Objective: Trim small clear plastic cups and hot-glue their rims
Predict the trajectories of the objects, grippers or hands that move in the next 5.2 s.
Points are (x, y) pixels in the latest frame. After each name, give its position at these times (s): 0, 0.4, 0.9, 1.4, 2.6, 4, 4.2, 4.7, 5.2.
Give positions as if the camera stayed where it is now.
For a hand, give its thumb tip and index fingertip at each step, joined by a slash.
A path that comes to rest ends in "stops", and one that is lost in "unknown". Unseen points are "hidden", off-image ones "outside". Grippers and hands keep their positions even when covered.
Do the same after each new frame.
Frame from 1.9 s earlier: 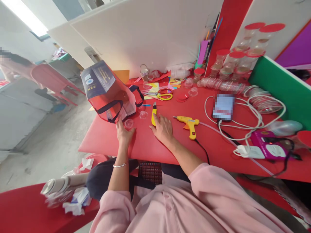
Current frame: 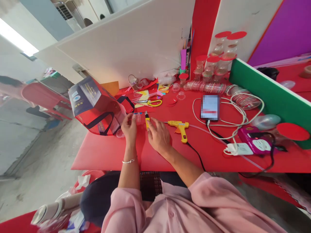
small clear plastic cup: (136, 118) (143, 124) (144, 126) (144, 125) (146, 127) (146, 121) (144, 122) (147, 122) (147, 121)
left hand: (134, 116)/(134, 113) (137, 118)/(144, 118) (140, 119)/(147, 122) (139, 118)/(148, 122) (139, 121)/(149, 123) (148, 122)/(144, 118) (146, 122)/(144, 120) (149, 124)/(146, 118) (148, 123)/(145, 118)
right hand: (150, 129)/(147, 120) (147, 124)/(149, 117) (149, 123)/(148, 122) (151, 123)/(148, 125) (148, 124)/(148, 125) (150, 123)/(147, 123) (152, 127)/(151, 123) (182, 134)/(185, 128) (168, 140)/(171, 136)

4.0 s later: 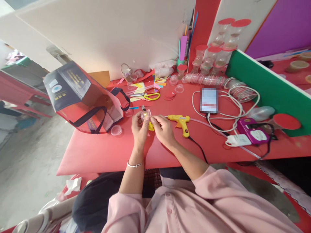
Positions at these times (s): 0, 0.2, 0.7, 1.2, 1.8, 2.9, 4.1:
yellow hot glue gun: (180, 121) (180, 121) (179, 120) (181, 122) (166, 125) (167, 128) (166, 129)
right hand: (151, 118)/(147, 119) (154, 123)/(152, 118) (183, 129)/(186, 122) (173, 135)/(174, 131) (166, 131)/(167, 126) (163, 133)/(164, 129) (163, 133)/(164, 129)

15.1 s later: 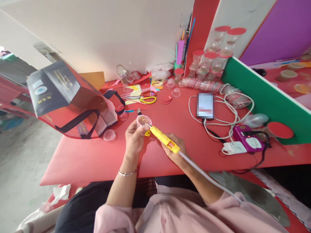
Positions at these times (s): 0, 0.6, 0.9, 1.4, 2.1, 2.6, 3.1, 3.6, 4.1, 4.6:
small clear plastic cup: (144, 122) (143, 122) (144, 122) (147, 123) (146, 124) (146, 123) (161, 136) (169, 147) stops
yellow hot glue gun: (165, 139) (168, 140) (165, 141) (165, 142) (165, 141) (166, 141) (179, 148) (191, 159) (193, 160) (192, 161)
left hand: (144, 126)/(143, 120) (141, 125)/(141, 119) (143, 126)/(143, 117) (150, 130)/(146, 120) (150, 129)/(146, 121) (150, 129)/(146, 120) (164, 139)/(161, 132) (173, 151)/(169, 142) (172, 151)/(167, 142) (171, 151)/(167, 143)
right hand: (163, 142)/(162, 139) (165, 141)/(166, 138) (163, 142)/(162, 139) (163, 142)/(162, 140) (162, 142)/(163, 140) (163, 141)/(163, 139) (175, 151)/(176, 149) (186, 162)/(187, 161) stops

